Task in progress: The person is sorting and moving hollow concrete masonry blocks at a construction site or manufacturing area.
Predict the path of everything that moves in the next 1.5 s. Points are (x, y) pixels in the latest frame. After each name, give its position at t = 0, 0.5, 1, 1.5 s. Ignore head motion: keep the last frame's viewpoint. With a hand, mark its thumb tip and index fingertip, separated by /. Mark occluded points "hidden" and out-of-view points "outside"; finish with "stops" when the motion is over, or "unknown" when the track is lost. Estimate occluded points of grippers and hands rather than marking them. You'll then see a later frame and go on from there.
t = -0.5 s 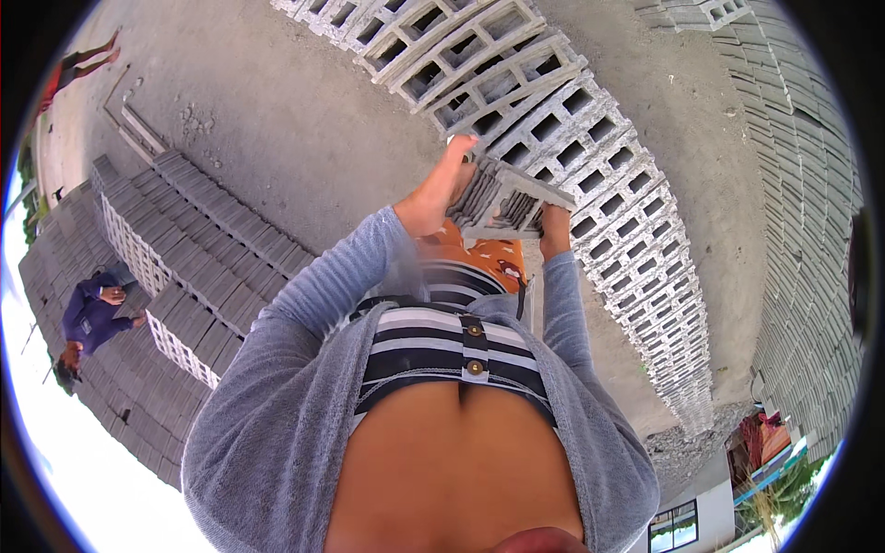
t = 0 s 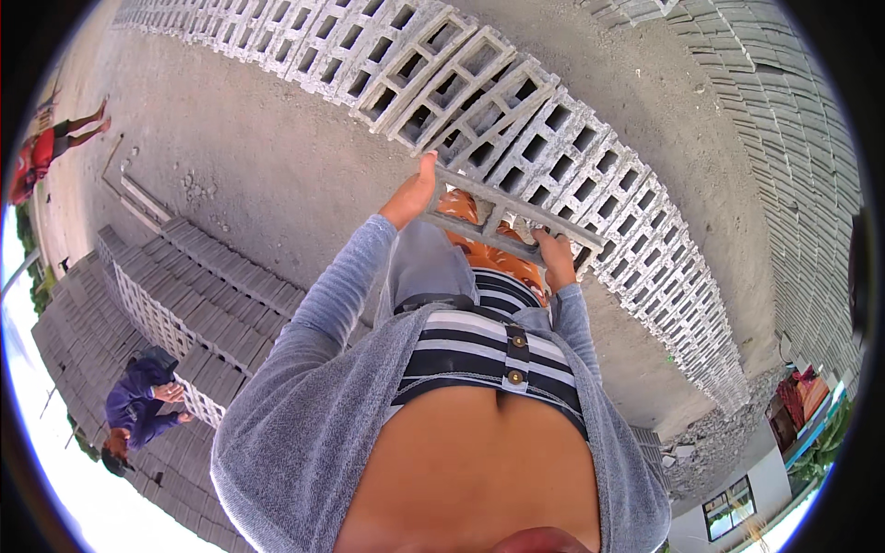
gray hollow concrete block: (506, 221) (523, 251) (602, 348) (659, 381)
left hand: (425, 152)/(446, 182) (480, 169)/(483, 200) (633, 285)/(606, 299) (716, 348)/(691, 344)
right hand: (535, 233)/(537, 235) (546, 269)/(551, 280) (604, 362)/(595, 366) (654, 396)/(653, 387)

